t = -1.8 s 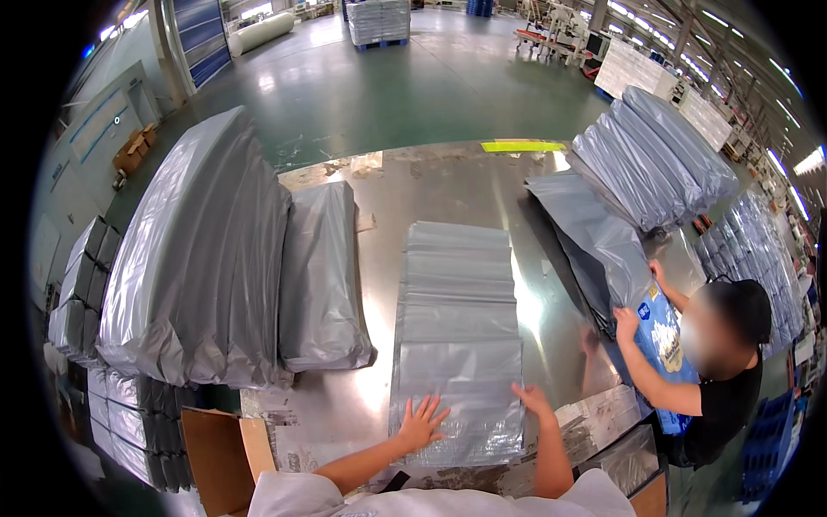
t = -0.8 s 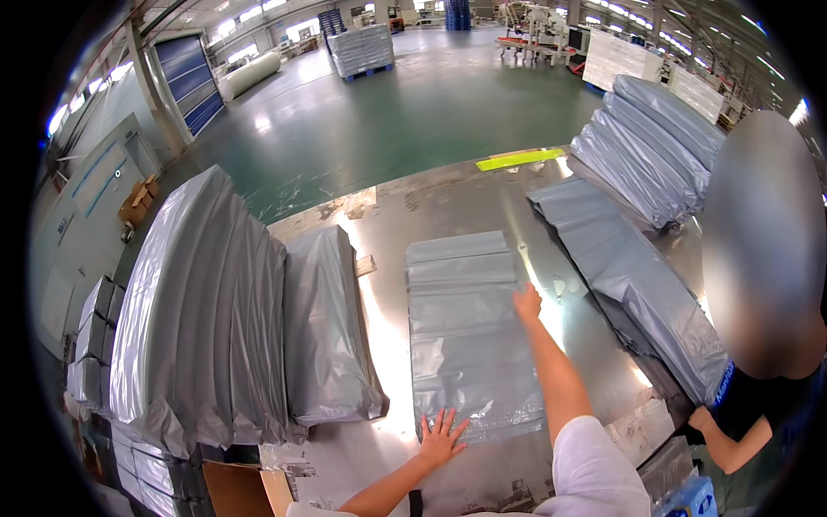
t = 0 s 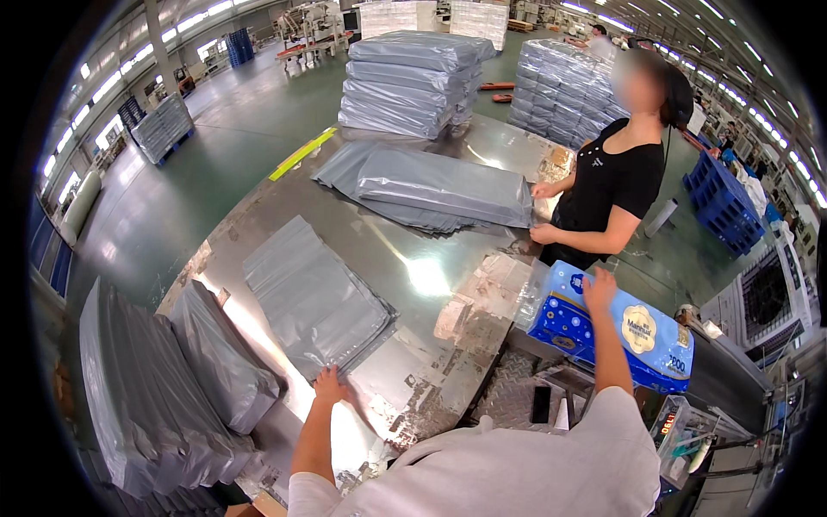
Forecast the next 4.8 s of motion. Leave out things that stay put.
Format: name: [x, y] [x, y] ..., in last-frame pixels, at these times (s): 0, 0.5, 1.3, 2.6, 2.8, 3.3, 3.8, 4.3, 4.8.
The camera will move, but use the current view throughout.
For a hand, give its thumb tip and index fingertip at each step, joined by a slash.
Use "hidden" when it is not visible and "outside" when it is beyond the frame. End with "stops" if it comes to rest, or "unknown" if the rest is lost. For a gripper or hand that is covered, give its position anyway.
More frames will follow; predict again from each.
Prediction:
blue Manhua tissue pack: [615, 328] [614, 330] [484, 342] [380, 401] [378, 404] [387, 411] [387, 411] [387, 411] hidden
gray plastic mailer bag: hidden hidden hidden hidden hidden [307, 302] [313, 320] [358, 375] [341, 351]
left hand: [346, 389]/[335, 366] [346, 391]/[335, 368] [352, 394]/[340, 372] [289, 365]/[279, 343] [293, 360]/[297, 338] [301, 367]/[297, 359] [301, 376]/[297, 373] [389, 481]/[386, 480] [377, 462]/[378, 471]
right hand: [581, 280]/[590, 270] [540, 274]/[544, 270] [400, 321]/[399, 317] [474, 465]/[456, 445] [470, 439]/[458, 427] [357, 315]/[358, 312] [370, 334]/[369, 328] [462, 426]/[465, 421] [449, 407]/[459, 404]

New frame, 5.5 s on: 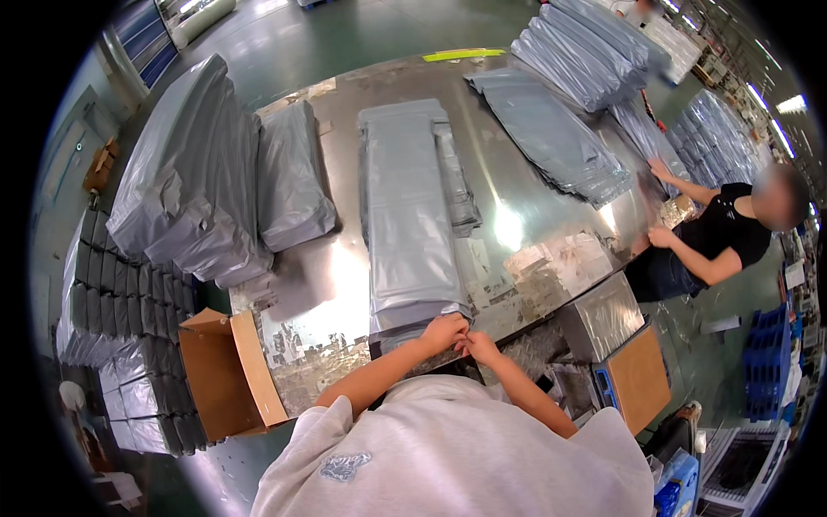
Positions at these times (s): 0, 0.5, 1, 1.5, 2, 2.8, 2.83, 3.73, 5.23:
gray plastic mailer bag: [412, 226] [424, 230] [413, 229] [412, 212] [407, 210] [287, 167] stops
left hand: [463, 339]/[461, 331] [256, 394]/[253, 396] [351, 331]/[363, 316] [365, 293]/[365, 301] [372, 263]/[374, 258] [277, 243]/[265, 233] [283, 251]/[271, 241] [373, 319]/[384, 343] [369, 321]/[382, 339]
right hand: [461, 340]/[460, 346] [478, 342]/[476, 347] [480, 317]/[463, 306] [470, 284]/[471, 290] [445, 259]/[439, 262] [311, 206]/[326, 205] [316, 210]/[330, 208] [467, 303]/[451, 324] [462, 301]/[446, 322]

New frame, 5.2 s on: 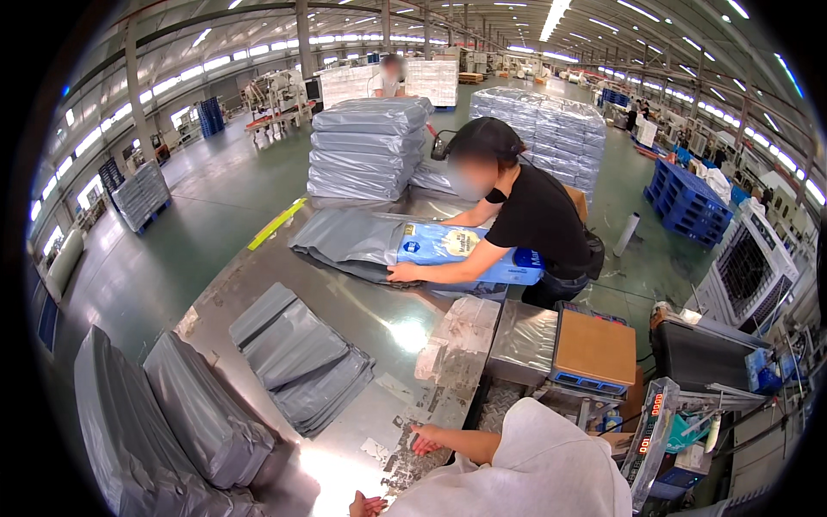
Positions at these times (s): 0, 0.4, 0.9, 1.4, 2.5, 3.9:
blue Manhua tissue pack: [762, 371] [762, 371] [762, 371] [762, 371] [762, 371] [567, 357]
right hand: [411, 425]/[415, 448] [412, 426]/[415, 448] [412, 426]/[415, 449] [411, 425]/[414, 448] [415, 425]/[418, 448] [511, 341]/[512, 340]

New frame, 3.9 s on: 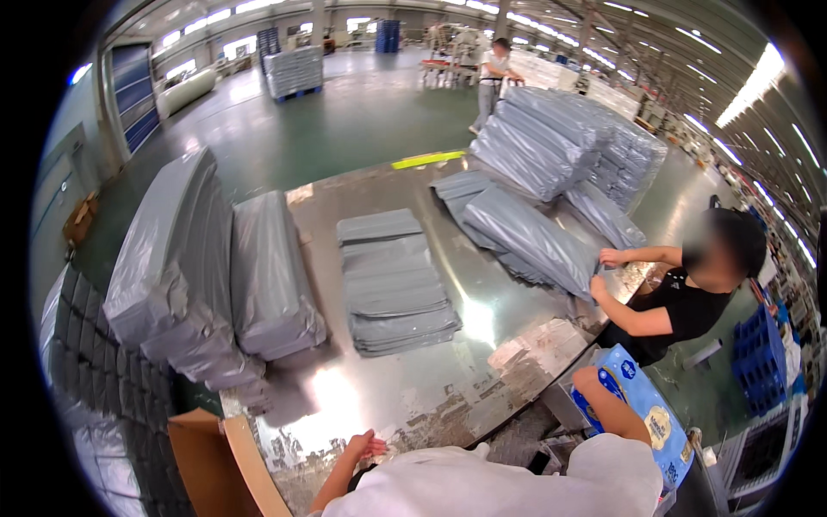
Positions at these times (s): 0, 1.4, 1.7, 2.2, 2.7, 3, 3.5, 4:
blue Manhua tissue pack: [636, 416] [438, 345] [421, 365] [413, 377] [413, 377] [413, 377] [413, 377] hidden
gray plastic mailer bag: hidden hidden hidden [385, 271] [384, 276] [387, 273] [411, 354] [400, 332]
left hand: [372, 432]/[383, 444] [414, 402]/[409, 397] [403, 416]/[405, 413] [351, 319]/[352, 309] [354, 306]/[351, 301] [356, 316]/[356, 317] [386, 454]/[383, 455] [381, 431]/[374, 441]
right hand: [577, 380]/[578, 380] [477, 352]/[483, 350] [455, 393]/[459, 388] [436, 297]/[435, 296] [433, 293]/[434, 288] [434, 307]/[436, 307] [476, 442]/[479, 439] [470, 416]/[478, 421]

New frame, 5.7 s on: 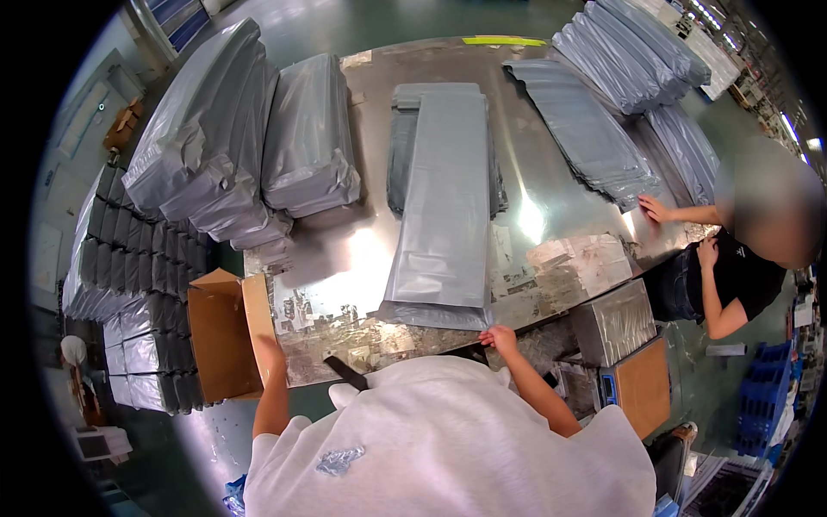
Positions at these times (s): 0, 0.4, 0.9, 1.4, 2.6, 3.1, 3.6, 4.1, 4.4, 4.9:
gray plastic mailer bag: [445, 209] [444, 211] [446, 200] [453, 184] [295, 104] stops
left hand: [266, 336]/[267, 337] [259, 365]/[253, 364] [389, 300]/[407, 293] [404, 251]/[406, 261] [247, 173]/[251, 171] [368, 323]/[375, 328] [370, 293]/[385, 319] stops
right hand: [490, 329]/[482, 333] [507, 325]/[508, 311] [496, 310]/[480, 303] [492, 259]/[492, 266] [327, 134]/[333, 130] [478, 308]/[468, 317] [492, 299]/[475, 319] stops

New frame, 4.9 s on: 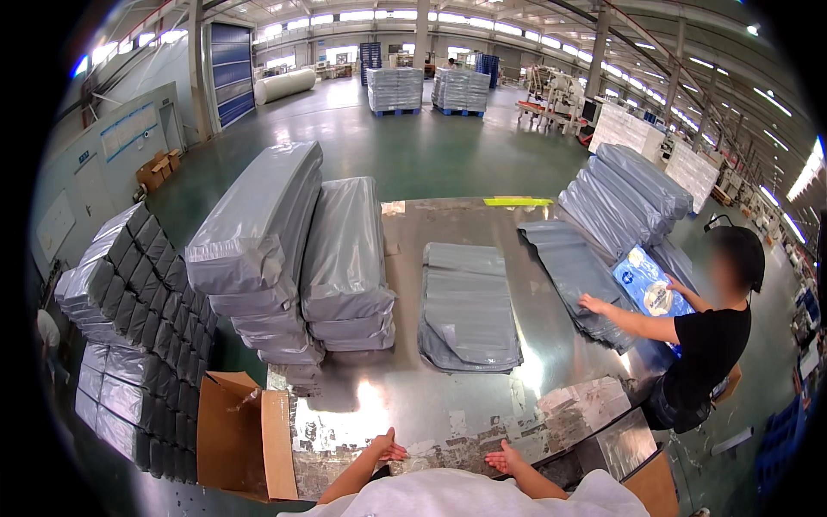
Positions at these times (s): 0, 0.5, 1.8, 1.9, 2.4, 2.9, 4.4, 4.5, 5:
right hand: [504, 440]/[488, 456] [505, 440]/[488, 457] [505, 441]/[488, 457] [505, 441]/[488, 457] [505, 441]/[488, 457] [505, 441]/[488, 457] [578, 460]/[579, 466] [590, 468]/[592, 477] [627, 449]/[622, 447]

